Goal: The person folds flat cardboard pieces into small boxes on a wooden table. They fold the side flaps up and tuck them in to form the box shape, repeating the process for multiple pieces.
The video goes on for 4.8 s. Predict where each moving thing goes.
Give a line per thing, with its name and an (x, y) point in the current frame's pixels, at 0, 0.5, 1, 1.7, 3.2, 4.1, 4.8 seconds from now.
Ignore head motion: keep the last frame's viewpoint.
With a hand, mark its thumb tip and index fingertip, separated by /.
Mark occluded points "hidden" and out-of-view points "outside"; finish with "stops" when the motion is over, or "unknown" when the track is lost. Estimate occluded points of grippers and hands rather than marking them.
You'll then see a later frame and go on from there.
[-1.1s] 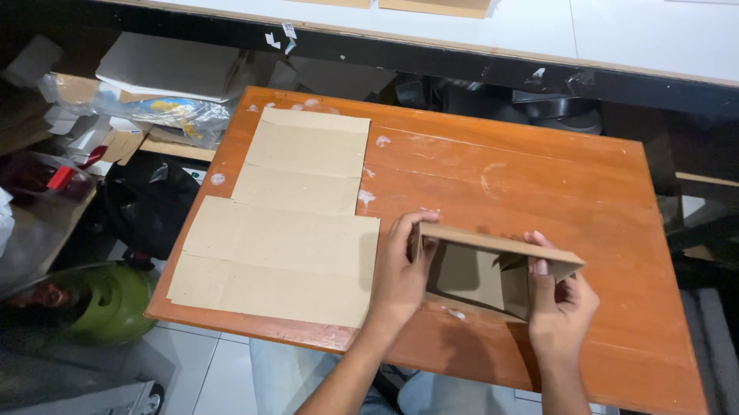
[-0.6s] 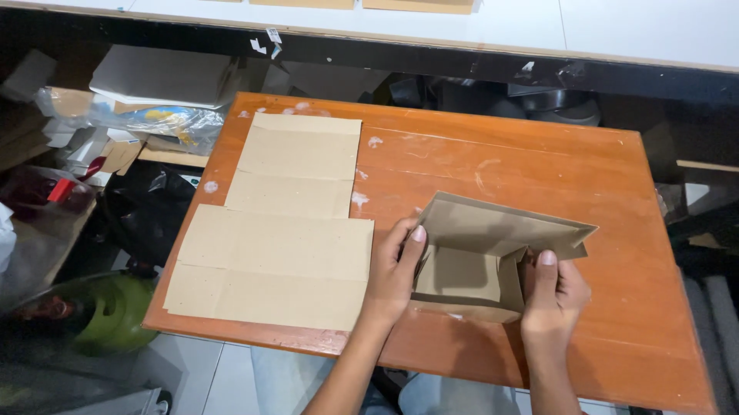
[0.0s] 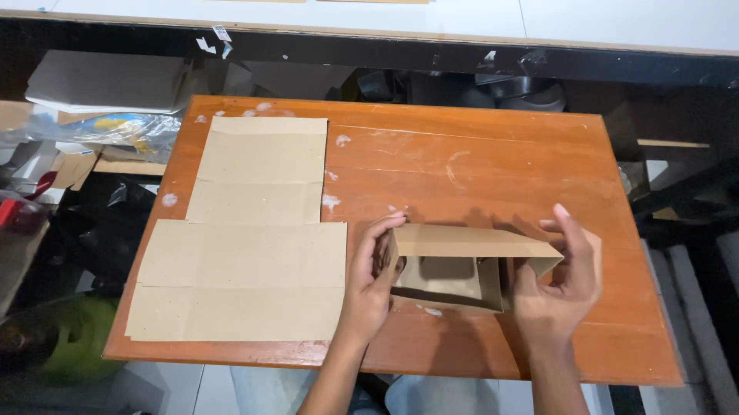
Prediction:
brown cardboard box: (462, 265) (464, 268) (469, 260) (470, 257) (446, 240) (447, 234) (442, 225)
left hand: (402, 256)/(401, 222) (388, 251)/(403, 231) (426, 274)/(417, 228) (405, 289)/(412, 235) (396, 282)/(396, 232) (406, 290)/(392, 234) (390, 262)/(409, 225)
right hand: (524, 249)/(558, 214) (534, 283)/(556, 271) (541, 259)/(536, 229) (536, 266)/(535, 248) (509, 278)/(520, 249) (512, 271)/(517, 244) (500, 261)/(506, 234)

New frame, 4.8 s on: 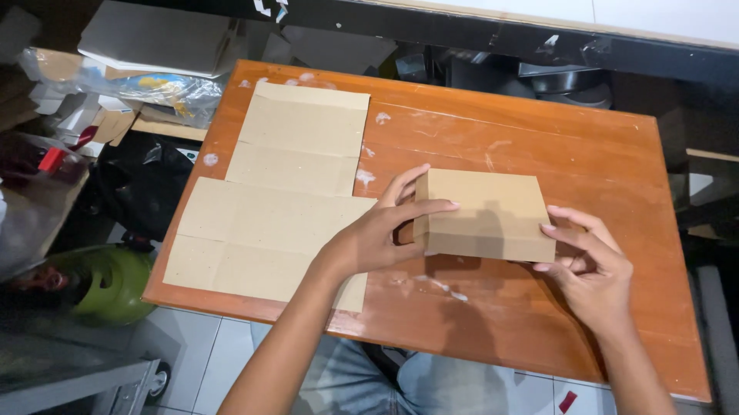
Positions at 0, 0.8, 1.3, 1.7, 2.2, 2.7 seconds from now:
left hand: (427, 247)/(452, 211) (431, 251)/(454, 203) (435, 243)/(455, 200) (444, 254)/(453, 198) (448, 279)/(450, 176) (440, 263)/(442, 159)
right hand: (537, 259)/(547, 232) (543, 247)/(548, 231) (536, 250)/(544, 234) (527, 253)/(537, 234) (550, 261)/(581, 194) (504, 261)/(556, 152)

